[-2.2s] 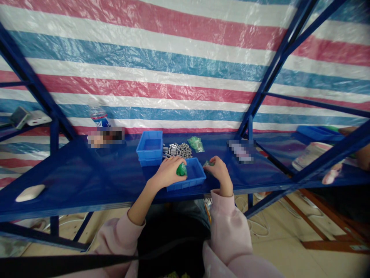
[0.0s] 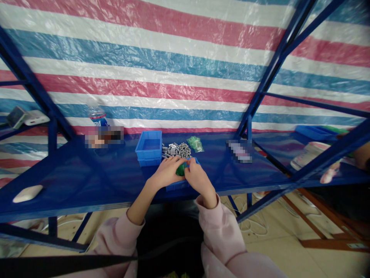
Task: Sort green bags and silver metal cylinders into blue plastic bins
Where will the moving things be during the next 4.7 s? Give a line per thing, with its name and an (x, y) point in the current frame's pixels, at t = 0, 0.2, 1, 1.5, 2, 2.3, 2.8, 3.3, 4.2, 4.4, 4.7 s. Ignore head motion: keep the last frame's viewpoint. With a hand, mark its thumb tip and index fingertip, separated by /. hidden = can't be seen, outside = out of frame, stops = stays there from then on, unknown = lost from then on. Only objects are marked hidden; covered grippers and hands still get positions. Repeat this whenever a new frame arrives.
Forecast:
loose pile of green bags: (195, 144) (195, 144) (195, 144) (195, 144) (195, 144) (197, 147) (204, 160) (204, 158) stops
small green bag: hidden hidden hidden hidden hidden hidden hidden hidden (211, 158) (199, 163) (189, 171)
left hand: (186, 177)/(188, 163) (186, 177)/(188, 163) (186, 177)/(186, 168) stops
right hand: (188, 168)/(187, 163) (188, 169)/(187, 164) (193, 167)/(187, 161) (201, 144)/(201, 141) (197, 149)/(197, 137) (196, 148)/(189, 141) (198, 164)/(194, 152) (204, 166)/(207, 154) (210, 162)/(214, 160) (200, 165)/(202, 164) (193, 166)/(193, 168)

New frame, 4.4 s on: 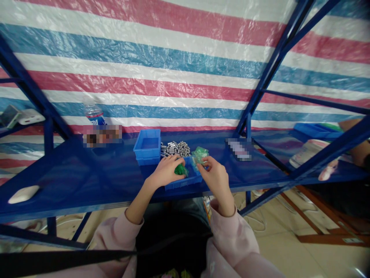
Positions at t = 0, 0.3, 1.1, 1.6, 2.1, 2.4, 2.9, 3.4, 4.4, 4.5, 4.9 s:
small green bag: (198, 161) (189, 169) hidden hidden hidden hidden hidden hidden hidden hidden hidden
left hand: (184, 176)/(184, 168) (184, 176)/(184, 168) (185, 175)/(190, 159) (186, 175)/(188, 165) stops
right hand: (199, 164)/(201, 162) (192, 165)/(192, 167) (185, 167)/(185, 173) (185, 168)/(184, 171) (185, 170)/(186, 165) (200, 166)/(196, 164) (210, 169)/(217, 165) (205, 163)/(209, 162) (208, 154)/(212, 160) (210, 154)/(214, 159) (209, 154)/(213, 154)

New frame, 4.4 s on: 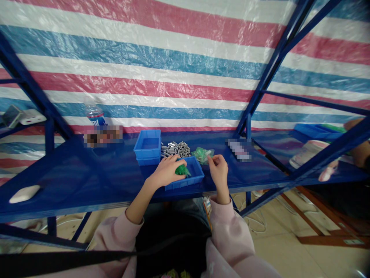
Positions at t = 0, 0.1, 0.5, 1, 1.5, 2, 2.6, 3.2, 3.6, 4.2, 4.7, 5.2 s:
small green bag: (208, 154) (209, 154) (208, 153) (192, 164) hidden hidden hidden hidden hidden hidden hidden hidden
small green bag: hidden hidden hidden hidden hidden hidden hidden hidden (205, 159) (204, 158) (202, 153) (193, 161)
left hand: (185, 176)/(186, 168) (185, 176)/(186, 168) (185, 176)/(186, 168) (185, 176)/(186, 167) (185, 176)/(187, 163) (188, 174)/(192, 162) (188, 176)/(190, 166) stops
right hand: (208, 155)/(212, 160) (210, 154)/(214, 159) (209, 155)/(212, 154) (195, 165)/(194, 166) (191, 166)/(188, 163) (192, 167)/(192, 157) (201, 160)/(198, 154) (202, 162)/(204, 158) (201, 159)/(207, 157) (206, 157)/(208, 158) (205, 154)/(208, 156) (195, 160)/(193, 156)

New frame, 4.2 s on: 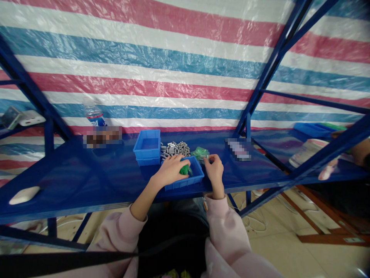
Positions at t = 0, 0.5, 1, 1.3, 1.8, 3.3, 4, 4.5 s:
small green bag: (203, 158) (202, 153) (192, 161) (190, 165) hidden hidden hidden hidden
right hand: (206, 157)/(208, 158) (204, 154)/(208, 155) (195, 160)/(193, 156) (193, 160)/(193, 158) (193, 162)/(192, 160) (190, 168)/(191, 165) (213, 156)/(214, 153) (198, 163)/(194, 155)

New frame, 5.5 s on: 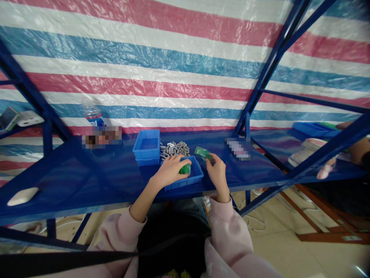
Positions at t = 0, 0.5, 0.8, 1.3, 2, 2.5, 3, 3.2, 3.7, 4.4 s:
small green bag: (206, 156) (202, 157) (196, 161) (191, 167) hidden hidden hidden hidden hidden hidden
small green bag: (200, 151) (200, 151) (200, 151) (200, 151) (200, 151) (200, 151) (200, 151) (200, 151) (200, 150) (202, 159)
left hand: (188, 174)/(191, 166) (189, 174)/(191, 165) (188, 174)/(191, 165) (187, 174)/(191, 164) (188, 174)/(193, 160) (189, 173)/(195, 160) (188, 173)/(193, 164) (187, 174)/(192, 167) stops
right hand: (208, 158)/(206, 154) (204, 157)/(207, 158) (199, 161)/(202, 165) (195, 162)/(195, 168) (193, 162)/(192, 168) (192, 164)/(191, 169) (194, 166)/(191, 168) (202, 160)/(197, 159) (203, 163)/(198, 153) (203, 164)/(203, 160)

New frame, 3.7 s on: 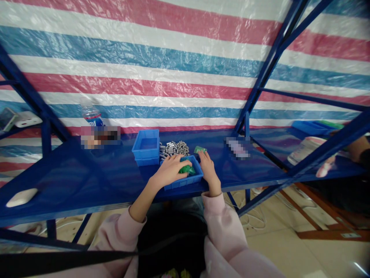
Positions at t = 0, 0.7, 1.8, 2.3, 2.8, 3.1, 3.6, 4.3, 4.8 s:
blue plastic bin: (184, 173) (184, 173) (184, 173) (184, 173) (184, 173) (184, 173) (183, 172) (198, 170) (209, 160)
packed bunch of green bags: (187, 169) (186, 169) (186, 169) (186, 169) (185, 168) (183, 165) (183, 169) (196, 166) (208, 157)
small green bag: (199, 150) (201, 158) (208, 154) (199, 156) (190, 165) hidden hidden hidden hidden
left hand: (187, 173)/(191, 167) (187, 174)/(191, 167) (187, 174)/(191, 166) (187, 174)/(191, 166) (188, 174)/(191, 164) (187, 171)/(188, 158) (173, 166)/(168, 158) (182, 168)/(184, 164) (197, 185)/(202, 168)
right hand: (202, 162)/(197, 152) (202, 164)/(203, 159) (210, 156)/(217, 149) (201, 155)/(201, 151) (195, 163)/(192, 163) (193, 163)/(191, 164) (196, 177)/(198, 160) (199, 189)/(194, 183) (209, 173)/(215, 165)

